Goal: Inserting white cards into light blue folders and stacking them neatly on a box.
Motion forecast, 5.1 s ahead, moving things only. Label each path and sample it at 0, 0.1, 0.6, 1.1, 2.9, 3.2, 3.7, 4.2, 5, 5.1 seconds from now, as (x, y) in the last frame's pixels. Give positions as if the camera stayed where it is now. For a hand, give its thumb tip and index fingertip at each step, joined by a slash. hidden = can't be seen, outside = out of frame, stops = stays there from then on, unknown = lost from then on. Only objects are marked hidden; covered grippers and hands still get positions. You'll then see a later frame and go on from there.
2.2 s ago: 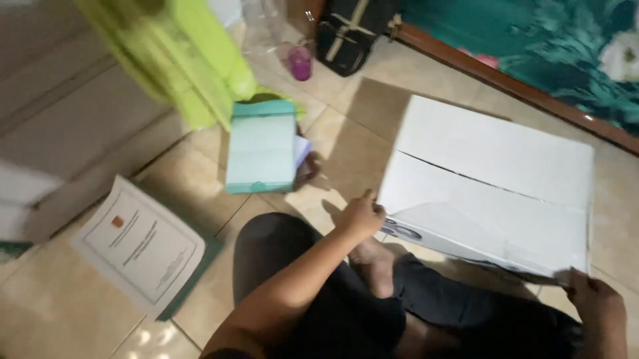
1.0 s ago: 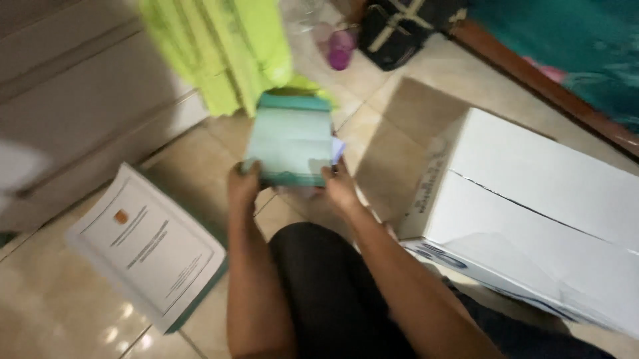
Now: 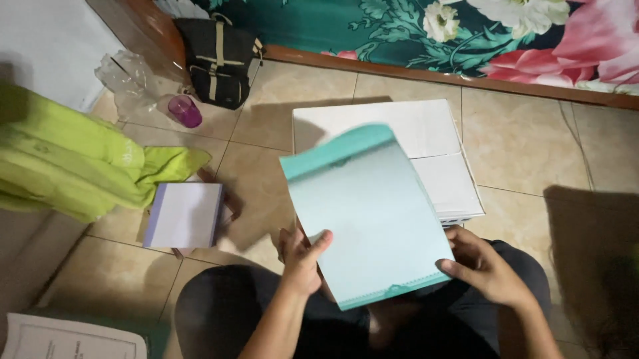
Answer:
stack of light blue folders: (365, 217) (364, 202) (384, 171) (342, 172) (318, 189) (330, 207) (336, 203) (352, 205) (359, 205) (358, 204)
left hand: (327, 238)/(320, 209) (335, 222)/(313, 196) (336, 198)/(323, 172) (334, 200)/(316, 198) (322, 196)/(310, 203) (328, 209)/(316, 215) (288, 173)/(265, 169) (295, 194)/(283, 192) (313, 214)/(277, 185) (313, 225)/(277, 196)
right hand: (442, 267)/(435, 250) (471, 241)/(427, 213) (387, 204)/(392, 185) (388, 195)/(405, 164) unknown

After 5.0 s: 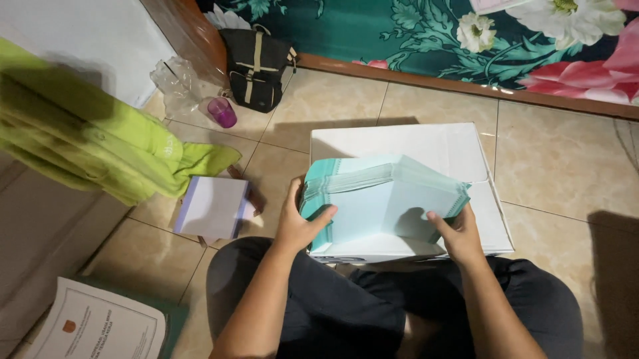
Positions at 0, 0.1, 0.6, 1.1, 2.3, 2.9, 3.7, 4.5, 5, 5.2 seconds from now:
stack of light blue folders: (385, 202) (385, 202) (385, 198) (389, 204) (376, 212) (370, 211) stops
light blue folding card with brown ornament: hidden hidden hidden hidden (376, 212) (381, 208) (378, 204) (358, 214) (365, 202) (354, 196)
left hand: (341, 208)/(309, 180) (340, 218)/(308, 190) (331, 203)/(313, 191) (343, 216)/(323, 198) (386, 235)/(387, 213) (384, 233)/(381, 210) (373, 211)/(372, 208) (358, 234)/(361, 216) (362, 228)/(358, 213) (341, 206)/(345, 200)
right hand: (428, 217)/(445, 190) (428, 218)/(448, 188) (429, 212)/(441, 195) (429, 212)/(444, 190) (422, 214)/(438, 194) (432, 216)/(440, 198) (423, 207)/(409, 212) (375, 217)/(397, 189) (369, 205)/(376, 202) (357, 233)/(368, 203)

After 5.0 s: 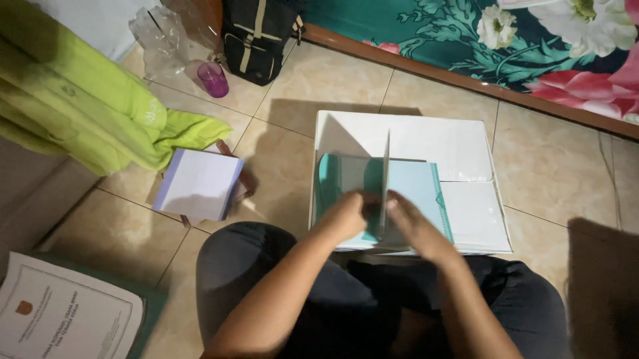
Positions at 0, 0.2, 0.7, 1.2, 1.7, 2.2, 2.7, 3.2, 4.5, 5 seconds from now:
stack of light blue folders: (383, 202) (383, 202) (383, 202) (383, 202) (383, 202) (383, 202) (383, 202) (379, 199) (371, 197) (371, 197)
light blue folding card with brown ornament: (379, 191) (366, 184) (362, 203) (358, 202) (360, 197) (389, 189) (474, 160) (471, 150) stops
light blue folding card with brown ornament: hidden hidden hidden hidden hidden hidden (387, 200) (379, 199) (385, 198) (340, 193)
left hand: (369, 217)/(365, 201) (348, 192)/(351, 186) (365, 217)/(372, 184) (384, 249)/(376, 207) (372, 249)/(371, 198) (401, 242)/(393, 198) (373, 195)/(362, 171) (328, 178)/(308, 184) (378, 217)/(381, 204) (366, 180)/(367, 156)
right hand: (391, 196)/(390, 193) (369, 223)/(381, 193) (377, 228)/(375, 196) (381, 223)/(379, 194) (384, 250)/(387, 221) (421, 210)/(420, 198) (502, 175)/(506, 170) (431, 205)/(435, 207) (424, 216)/(434, 196) (372, 235)/(369, 215)

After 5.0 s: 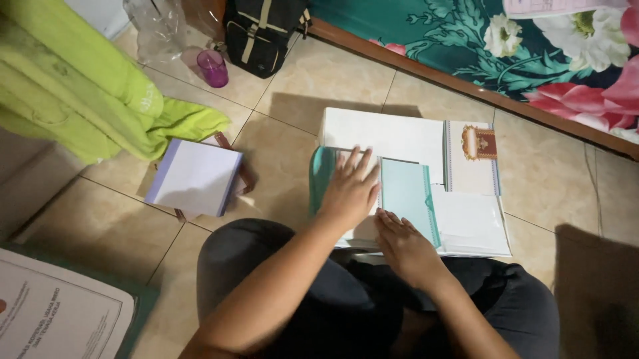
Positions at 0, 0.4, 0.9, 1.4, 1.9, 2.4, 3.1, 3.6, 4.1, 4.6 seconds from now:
light blue folding card with brown ornament: (353, 195) (351, 194) (356, 196) (359, 198) (392, 201) (345, 185) (333, 197) (349, 193) (402, 175) (474, 163)
left hand: (375, 182)/(377, 158) (366, 198)/(366, 174) (357, 195)/(369, 161) (354, 197)/(370, 159) (361, 204)/(367, 180) (338, 185)/(340, 177) (344, 213)/(331, 173) (323, 181)/(316, 172) (371, 191)/(365, 175) (399, 234)/(400, 209)
right hand: (378, 238)/(375, 218) (375, 202)/(374, 173) (384, 193)/(388, 187) (375, 186)/(390, 182) (405, 196)/(421, 184) (363, 200)/(363, 188) (348, 187)/(359, 161) (341, 254)/(361, 214) (420, 214)/(429, 194) (476, 192)/(489, 181)

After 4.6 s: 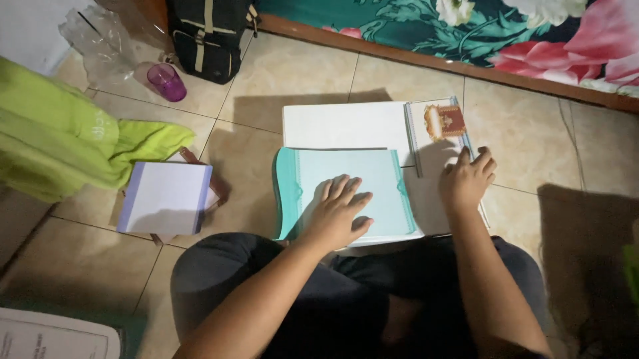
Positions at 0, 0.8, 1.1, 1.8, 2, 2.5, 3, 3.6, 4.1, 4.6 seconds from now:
light blue folding card with brown ornament: (346, 195) (322, 195) (327, 191) (329, 191) (322, 188) (363, 181) (331, 194) (313, 198) (305, 194) (315, 189)
left hand: (371, 222)/(370, 196) (325, 167)/(321, 142) (343, 198)/(340, 173) (300, 169)/(286, 146) (294, 169)/(283, 164) (322, 183)/(312, 174) (318, 205)/(322, 203) (318, 197)/(318, 174) (296, 175)/(291, 164) (306, 184)/(298, 176)
right hand: (448, 167)/(459, 153) (340, 242)/(339, 213) (347, 190)/(349, 167) (372, 209)/(364, 205) (359, 208)/(353, 205) (380, 198)/(394, 181) (325, 224)/(331, 207) (332, 208)/(330, 180) (328, 257)/(330, 224) (331, 234)/(340, 195)

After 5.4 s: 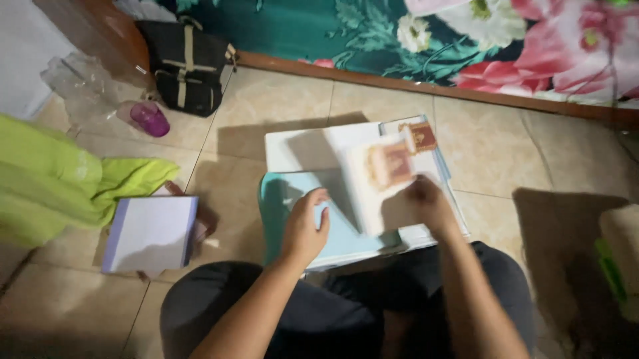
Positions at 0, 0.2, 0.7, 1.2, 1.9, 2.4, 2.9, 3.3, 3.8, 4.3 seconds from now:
light blue folding card with brown ornament: (383, 183) (415, 165) (410, 164) stops
light blue folding card with brown ornament: (329, 217) (329, 217) (329, 217) (333, 213) (310, 208) (316, 214) (324, 211) (337, 210) (324, 211) (314, 221)
left hand: (330, 210)/(328, 194) (341, 223)/(338, 203) (346, 233)/(336, 204) (324, 210)/(333, 195) (316, 211)/(316, 186) (310, 211)/(309, 179) (318, 204)/(312, 177) (328, 202)/(320, 176) (308, 178)/(314, 179) (313, 219)/(317, 199)
right hand: (409, 199)/(410, 186) (433, 167)/(443, 149) (387, 208)/(398, 198) (332, 244)/(346, 217) (325, 205)/(326, 179) (339, 215)/(347, 202) (333, 201)/(348, 192) (342, 206)/(359, 192) (324, 219)/(330, 207) (332, 218)/(322, 203)

